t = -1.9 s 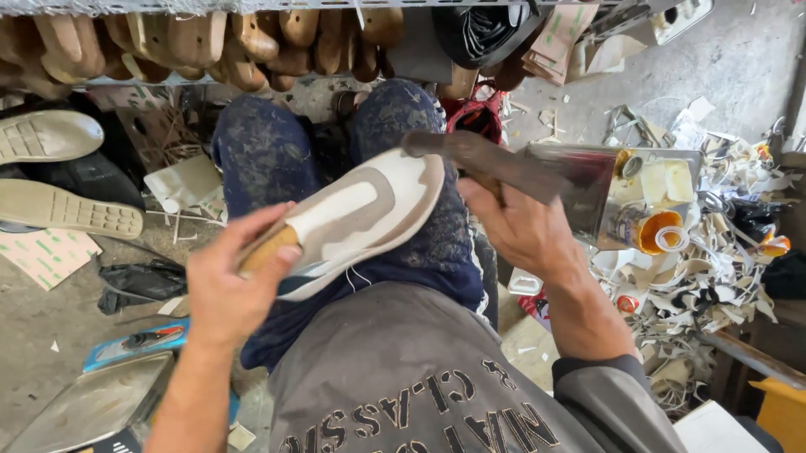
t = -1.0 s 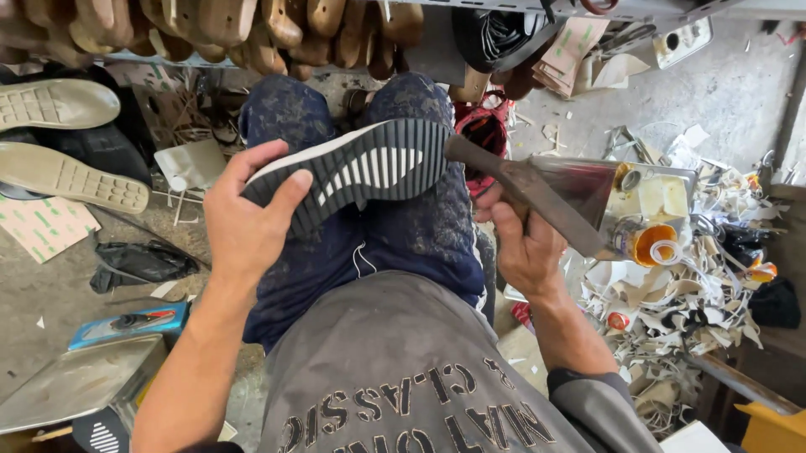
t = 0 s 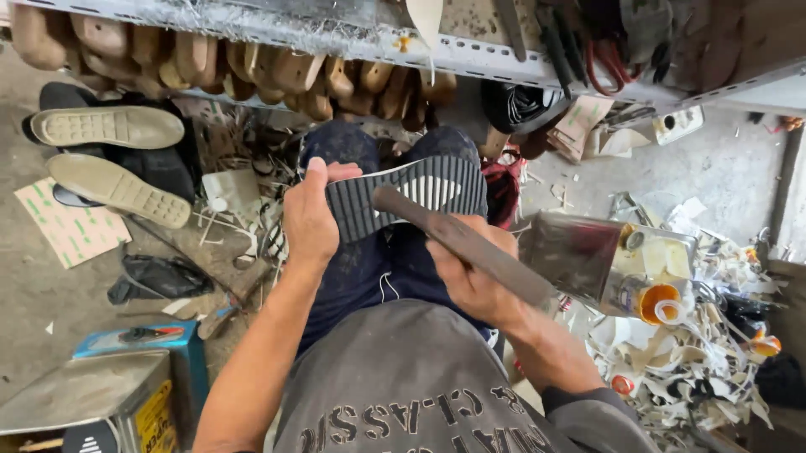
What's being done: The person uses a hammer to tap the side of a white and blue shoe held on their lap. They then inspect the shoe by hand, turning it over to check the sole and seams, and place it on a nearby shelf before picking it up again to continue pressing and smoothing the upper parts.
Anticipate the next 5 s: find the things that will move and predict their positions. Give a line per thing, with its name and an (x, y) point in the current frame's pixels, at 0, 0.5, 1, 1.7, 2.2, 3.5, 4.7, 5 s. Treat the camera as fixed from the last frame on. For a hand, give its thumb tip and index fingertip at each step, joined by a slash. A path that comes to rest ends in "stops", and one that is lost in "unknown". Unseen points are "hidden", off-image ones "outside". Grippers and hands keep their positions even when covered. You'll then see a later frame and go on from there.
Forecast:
metal hammer with wooden handle: (460, 242) (449, 273) (461, 282) (451, 279) (464, 275) (435, 267) (417, 293) (411, 301)
white, beige and blue sneaker with sole: (403, 195) (394, 241) (407, 262) outside outside stops
white, beige and blue shoe upper on a last: hidden hidden hidden hidden hidden outside (402, 235) (492, 205)
left hand: (309, 161)/(359, 168) (344, 233)/(320, 201) (379, 287)/(382, 228) outside outside outside (406, 292)/(389, 214) (98, 329)/(49, 290)
right hand: (428, 246)/(435, 246) (446, 291)/(464, 300) (448, 282)/(475, 299) (445, 284)/(469, 302) (457, 291)/(474, 295) (433, 257)/(438, 253) (436, 239)/(389, 227) (475, 221)/(441, 241)

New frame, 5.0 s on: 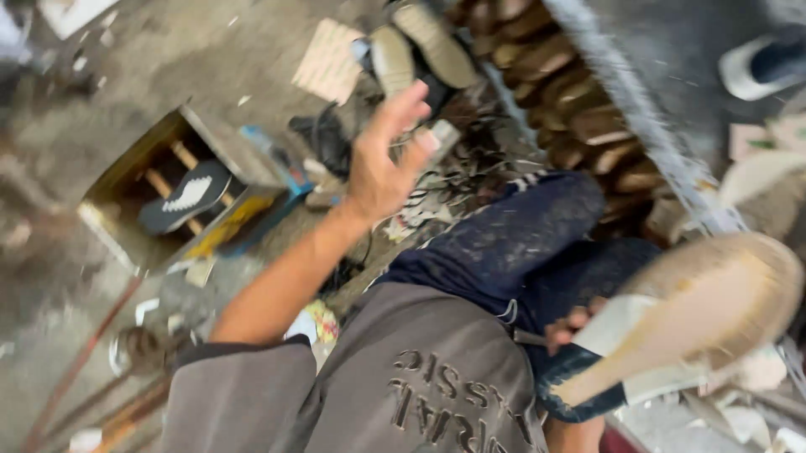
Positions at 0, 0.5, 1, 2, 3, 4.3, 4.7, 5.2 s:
white, beige and blue shoe upper on a last: (674, 327) (655, 316) (629, 319) (658, 320) (613, 247) (592, 248) stops
white sole with black tread: (186, 198) (175, 206) (171, 203) (397, 190) (700, 125) (649, 136) stops
left hand: (410, 142)/(408, 95) (202, 210)/(166, 184) (234, 192)/(190, 159) (352, 141)/(428, 125) (664, 184)/(669, 98) (663, 198)/(681, 117) stops
right hand: (637, 326)/(600, 313) (654, 300)/(625, 268) (642, 343)/(599, 287) (661, 378)/(601, 305) (589, 278)/(651, 262) (569, 276)/(627, 254) stops

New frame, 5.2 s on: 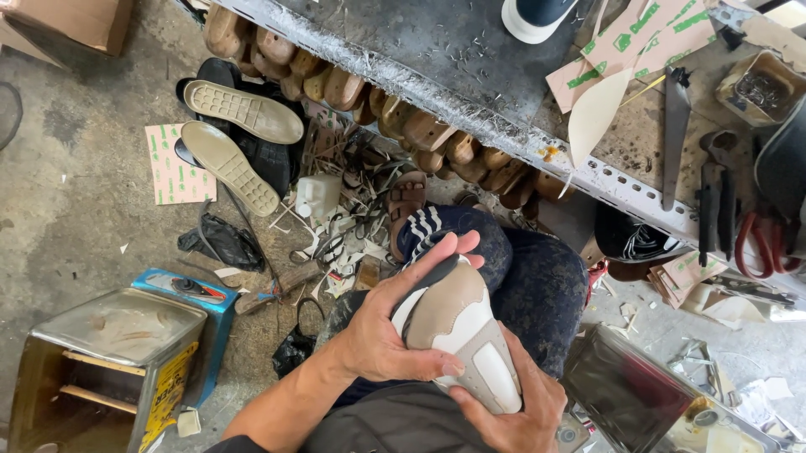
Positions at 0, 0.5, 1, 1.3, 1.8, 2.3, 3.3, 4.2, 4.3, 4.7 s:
white, beige and blue shoe upper on a last: (466, 340) (471, 342) (533, 392) (545, 394) (542, 392) (534, 385) (532, 384) (502, 312) (499, 306) (496, 305)
white sole with black tread: (416, 294) (418, 317) outside outside outside outside outside (510, 355) (511, 351) (500, 374)
left hand: (454, 367)/(452, 239) (469, 370)/(436, 264) outside/(547, 417) outside/(551, 412) outside/(543, 410) (530, 452)/(539, 406) outside/(536, 404) (458, 394)/(453, 321) (457, 387)/(451, 321) (452, 379)/(447, 317)
right hand: (452, 383)/(502, 328) (490, 403)/(507, 317) (537, 286)/(512, 281) outside/(595, 440) outside outside outside (533, 356)/(556, 285) (511, 360)/(546, 295) (498, 390)/(543, 337)

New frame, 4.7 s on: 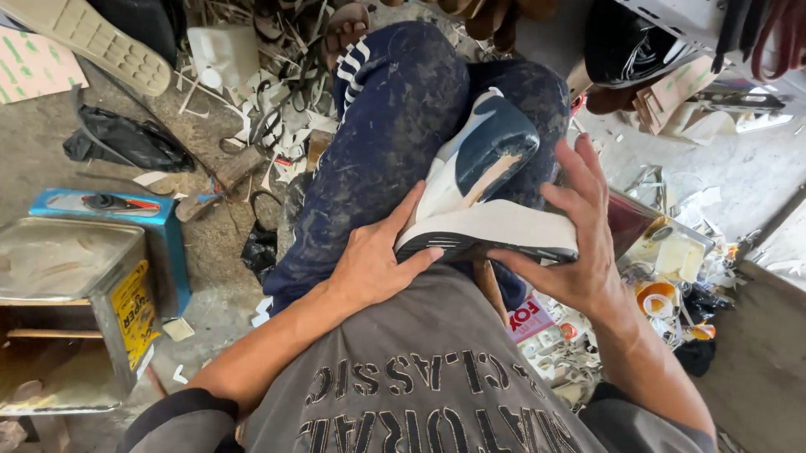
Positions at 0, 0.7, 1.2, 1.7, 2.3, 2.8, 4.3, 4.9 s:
white, beige and blue shoe upper on a last: (476, 157) (471, 146) (474, 147) (493, 129) (491, 139) (496, 125) (488, 229) (483, 225)
white sole with black tread: (489, 234) (483, 206) (478, 199) (494, 184) (494, 194) (501, 179) (535, 247) (530, 250)
left hand: (434, 248)/(420, 182) (437, 250)/(422, 189) (436, 254)/(419, 197) (498, 208)/(485, 154) (500, 212)/(486, 160) (508, 193)/(489, 149) (488, 283)/(481, 212) (481, 270)/(481, 215)
right hand: (489, 252)/(548, 184) (484, 224)/(517, 126) (474, 214)/(510, 111) (482, 213)/(501, 124) (503, 225)/(522, 170) (511, 211)/(531, 160) (620, 173)/(555, 107) (606, 213)/(573, 149)

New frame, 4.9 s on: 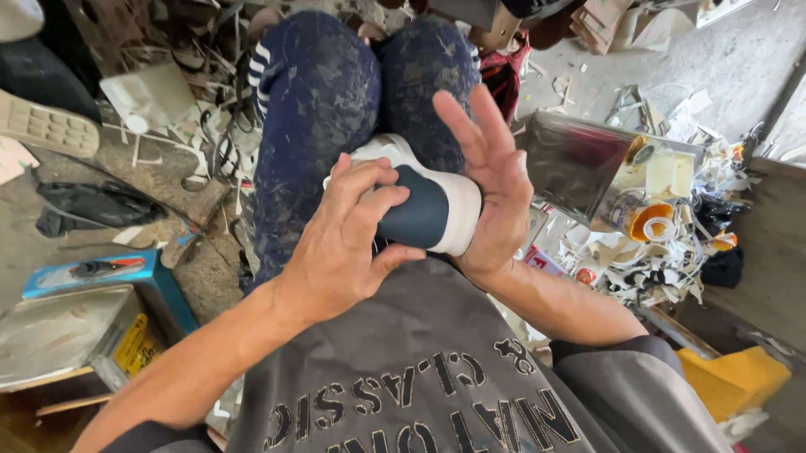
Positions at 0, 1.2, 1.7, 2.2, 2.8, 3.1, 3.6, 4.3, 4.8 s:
white, beige and blue shoe upper on a last: (403, 201) (331, 195) (319, 192) (315, 185) (311, 180) (310, 183) (320, 189) stops
white sole with black tread: (458, 214) (353, 267) (342, 278) (330, 279) (345, 235) (336, 258) (329, 277) stops
left hand: (422, 247)/(400, 191) (349, 293)/(300, 233) (354, 286)/(306, 224) (350, 272)/(307, 220) (341, 276)/(289, 213) (337, 278)/(292, 217) (339, 263)/(300, 219) (342, 267)/(296, 214) (340, 265)/(292, 213)
right hand: (518, 154)/(472, 94) (360, 277)/(351, 231) (350, 267)/(342, 247) (333, 255)/(345, 241) (361, 271)/(379, 215) (347, 287)/(327, 284) (347, 241)/(309, 222) (345, 238)/(339, 237) (344, 254)/(343, 239)

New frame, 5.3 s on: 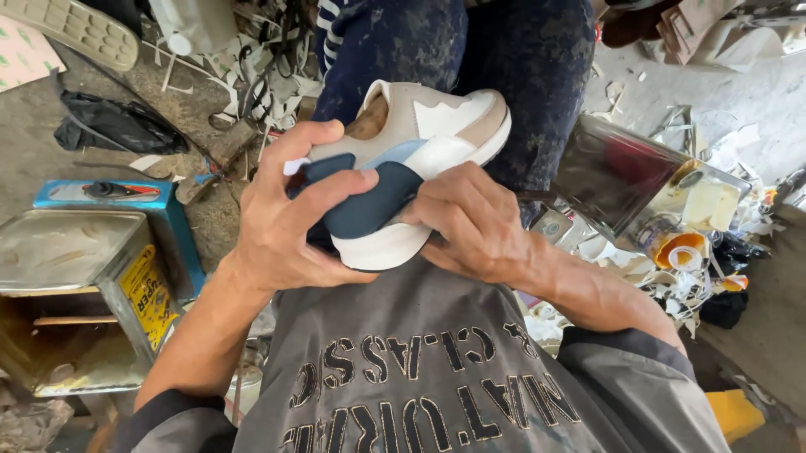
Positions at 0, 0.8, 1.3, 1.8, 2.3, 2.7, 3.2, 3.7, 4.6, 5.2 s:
white, beige and blue shoe upper on a last: (394, 151) (389, 138) (403, 153) (398, 151) (397, 148) (394, 144) (399, 140) (400, 133) (408, 147) (404, 135)
white sole with black tread: (397, 235) (392, 210) (410, 234) (402, 243) (399, 238) (392, 227) (397, 212) (421, 179) (417, 203) (422, 188)
left hand: (391, 239)/(363, 173) (372, 272)/(334, 179) (402, 265)/(358, 194) (399, 266)/(363, 195) (391, 267)/(358, 195) (392, 272)/(352, 192) (383, 227)/(350, 198) (374, 216)/(340, 185) (413, 235)/(360, 174) (413, 237)/(347, 168)
right hand: (416, 213)/(412, 206) (396, 230)/(424, 158) (411, 240)/(420, 197) (388, 248)/(426, 212) (396, 241)/(416, 202) (393, 236)/(400, 199) (381, 242)/(387, 173) (450, 189)/(480, 147) (426, 188)/(460, 173) (463, 176)/(497, 126)

